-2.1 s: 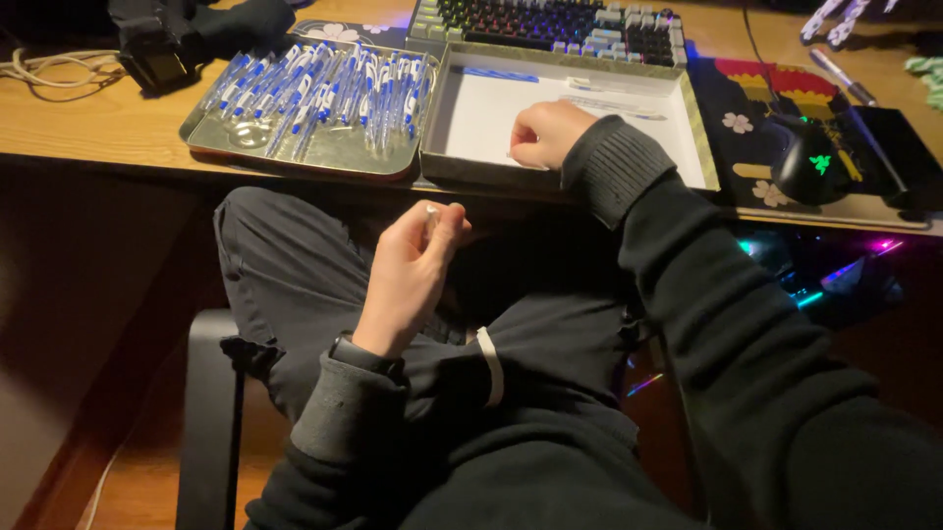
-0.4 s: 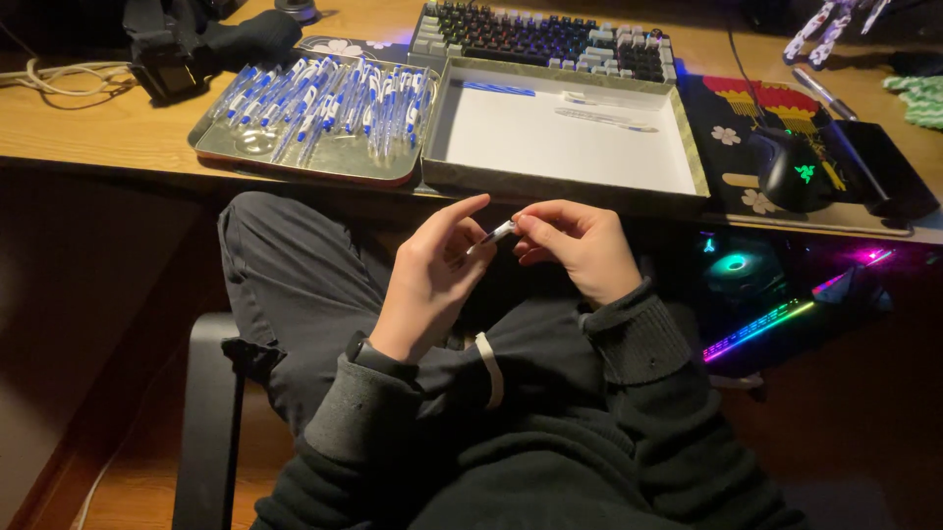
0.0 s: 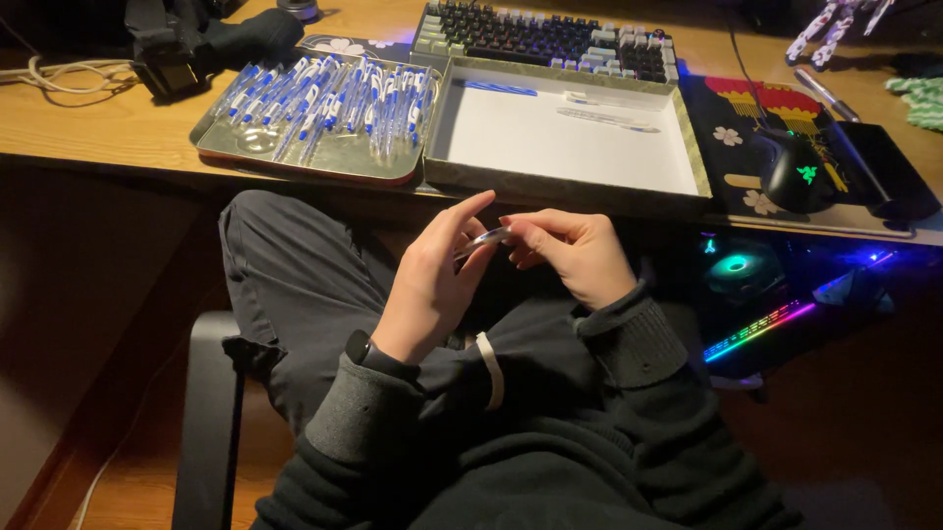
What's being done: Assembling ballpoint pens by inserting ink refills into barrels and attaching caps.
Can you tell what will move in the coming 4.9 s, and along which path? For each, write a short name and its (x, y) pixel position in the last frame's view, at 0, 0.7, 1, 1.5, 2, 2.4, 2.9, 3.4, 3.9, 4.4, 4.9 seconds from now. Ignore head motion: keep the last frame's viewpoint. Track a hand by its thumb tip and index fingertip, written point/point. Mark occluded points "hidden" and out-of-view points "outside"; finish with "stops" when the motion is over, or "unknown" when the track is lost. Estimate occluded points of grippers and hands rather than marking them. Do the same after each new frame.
clear pen barrel with white clip: (480, 243) (482, 238) (482, 239) (481, 241) (472, 240) (468, 242) (483, 250) (488, 258) (467, 255) stops
blue ink refill: hidden hidden hidden hidden hidden (486, 87) (532, 94) (616, 159) (590, 188) (545, 205) (522, 225)
left hand: (490, 248)/(491, 190) (489, 244)/(489, 196) (489, 244)/(489, 198) (488, 245)/(489, 203) (483, 249)/(482, 204) (475, 253)/(478, 207) (491, 260)/(500, 224) (500, 262)/(513, 236) (493, 249)/(498, 232) (500, 250)/(488, 245) (497, 245)/(488, 231)
right hand: (514, 227)/(507, 220) (509, 111)/(507, 86) (488, 144)/(509, 138) (480, 132)/(514, 121) (486, 116)/(518, 123) (523, 110)/(516, 111) (560, 95)/(539, 72) (605, 157)/(598, 163) (584, 183)/(584, 172) (552, 189)/(555, 188) (533, 211)/(525, 221)

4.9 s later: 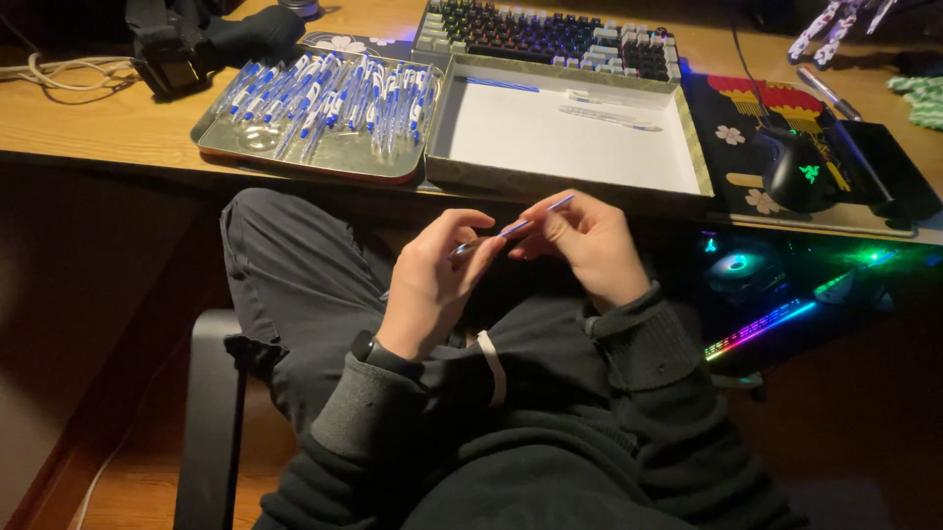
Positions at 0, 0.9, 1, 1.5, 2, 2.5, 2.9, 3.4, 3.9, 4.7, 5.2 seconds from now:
clear pen barrel with white clip: (464, 249) (458, 246) (456, 247) (452, 254) (461, 254) (473, 261) (480, 264) (472, 258) stops
blue ink refill: (523, 222) (495, 229) hidden hidden hidden hidden hidden hidden hidden hidden hidden
blue pen push cap: hidden hidden hidden hidden hidden (654, 137) (563, 218) (526, 227) (522, 232) stops
left hand: (498, 242)/(489, 227) (494, 236)/(491, 225) (490, 238)/(490, 220) (491, 239)/(494, 228) (496, 244)/(500, 233) (511, 255)/(510, 250) (519, 256)/(522, 245) (507, 249)/(508, 236) (503, 248)/(505, 235) (504, 249)/(508, 238) (511, 251)/(512, 239)
right hand: (534, 208)/(526, 217) (501, 255)/(497, 240) (529, 230)/(524, 218) (648, 191)/(643, 179) (657, 202)/(655, 197) (656, 134)/(641, 114) (557, 215)/(563, 193) (518, 229)/(528, 216) (542, 224)/(541, 218) (542, 234)/(540, 218) (537, 243)/(535, 226)

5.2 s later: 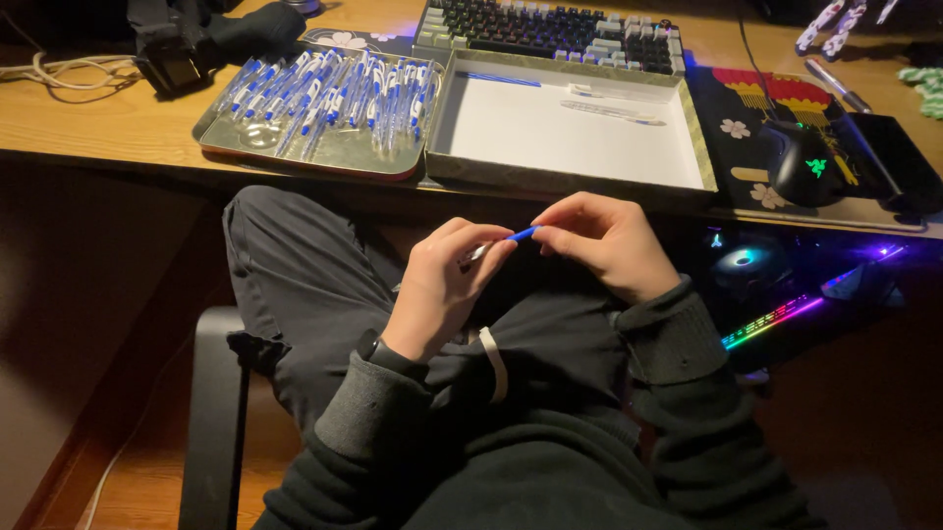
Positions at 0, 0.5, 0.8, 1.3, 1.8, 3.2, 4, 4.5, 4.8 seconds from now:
clear pen barrel with white clip: (474, 255) (484, 243) (494, 247) (508, 250) (499, 246) (486, 239) (505, 247) (448, 174) (354, 160)
blue pen push cap: (523, 234) (539, 221) (539, 238) (541, 244) (544, 237) (532, 231) (491, 185) (462, 152) (297, 182)
left hand: (512, 247)/(513, 235) (494, 254)/(502, 231) (493, 258)/(504, 240) (501, 262)/(513, 248) (506, 257)/(502, 246) (488, 252)/(488, 234) (509, 257)/(508, 244) (445, 200)/(446, 192) (368, 166)/(364, 142)
right hand: (538, 238)/(536, 221) (552, 216)/(550, 211) (546, 237)/(545, 231) (541, 244)/(536, 237) (538, 189)/(516, 175) (564, 212)/(551, 154) (514, 223)/(506, 173) (570, 189)/(562, 150) (562, 191)/(562, 153)

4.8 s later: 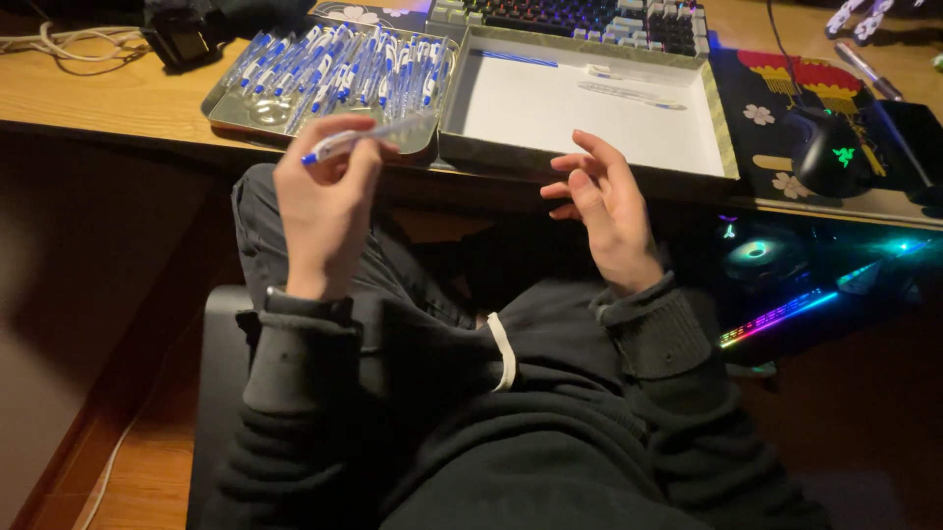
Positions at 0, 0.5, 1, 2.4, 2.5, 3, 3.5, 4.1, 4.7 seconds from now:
clear pen barrel with white clip: (368, 137) (332, 34) hidden hidden hidden hidden hidden hidden hidden
clear pen barrel with white clip: (631, 96) (631, 96) (631, 96) (631, 96) (631, 96) (631, 77) (632, 83) (589, 153) (502, 155)
left hand: (382, 143)/(378, 119) (327, 41)/(334, 13) (377, 56)/(365, 69) (505, 262)/(524, 245) (505, 262)/(523, 246) (504, 270)/(521, 255) (507, 273)/(525, 262) (528, 229)/(505, 172) (484, 201)/(482, 186)
right hand: (580, 174)/(581, 135) (570, 186)/(561, 155) (580, 185)/(565, 169) (635, 102)/(648, 110) (639, 97)/(645, 82) (655, 88)/(652, 79) (656, 89)/(659, 101) (551, 183)/(547, 163) (599, 56)/(576, 74)

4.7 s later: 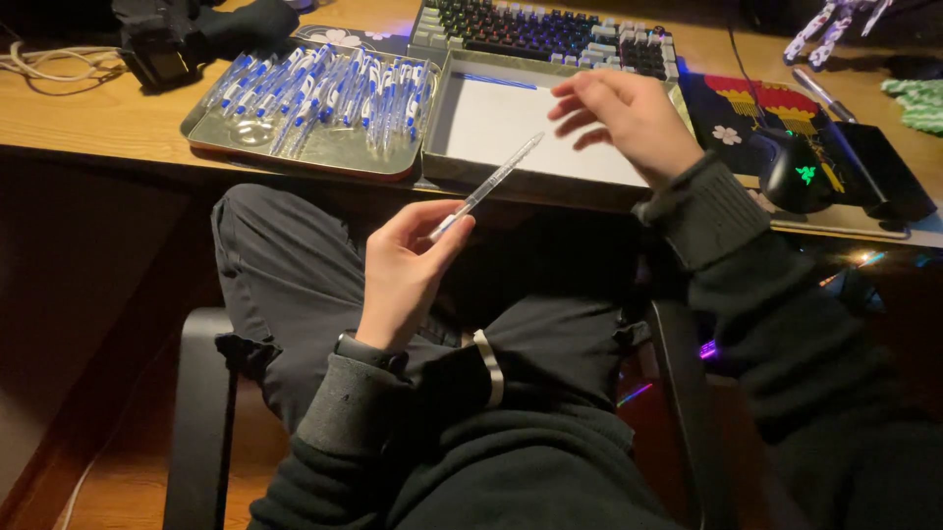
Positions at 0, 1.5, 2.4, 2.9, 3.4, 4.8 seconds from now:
clear pen barrel with white clip: (488, 185) (458, 202) (477, 214) (481, 219) (474, 218) (465, 222)
left hand: (468, 223)/(466, 209) (456, 222)/(462, 215) (477, 234)/(483, 231) (479, 236)/(486, 235) (473, 235)/(481, 234) (464, 235)/(474, 237)
right hand: (577, 84)/(555, 100) (506, 98)/(527, 113) (472, 160)/(468, 155) (448, 168)/(444, 162) (474, 137)/(483, 156) (428, 159)/(435, 158)

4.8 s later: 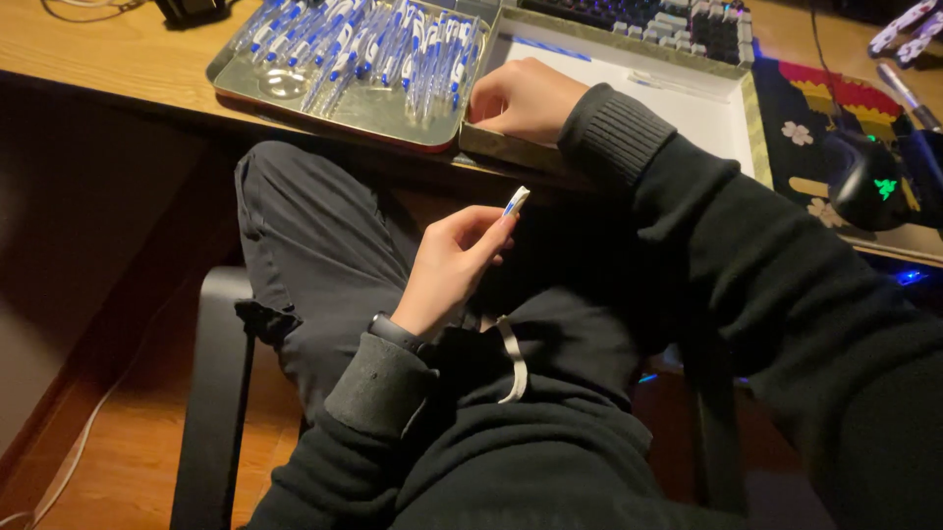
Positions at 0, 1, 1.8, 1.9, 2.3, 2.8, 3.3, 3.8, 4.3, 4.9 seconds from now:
clear pen barrel with white clip: (513, 206) (544, 217) (547, 218) (543, 210) (577, 238) hidden (687, 105) (663, 97) stops
blue ink refill: hidden hidden hidden hidden hidden hidden hidden hidden (532, 47) (562, 94)
left hand: (511, 222)/(519, 223) (520, 228)/(526, 231) (517, 227)/(519, 229) (513, 222)/(517, 224) (538, 209)/(555, 193) (520, 247)/(530, 241) (537, 316)/(535, 305) (539, 318)/(535, 307) (532, 318)/(530, 309) (530, 318)/(528, 311)
right hand: (476, 131)/(483, 131) (667, 161)/(671, 158) (702, 189)/(702, 196) (684, 141)/(679, 153) (549, 230)/(528, 218) (708, 71)/(679, 55) (680, 110)/(696, 109) (642, 73)/(646, 83) (558, 70)/(568, 85) (586, 105)/(593, 103)

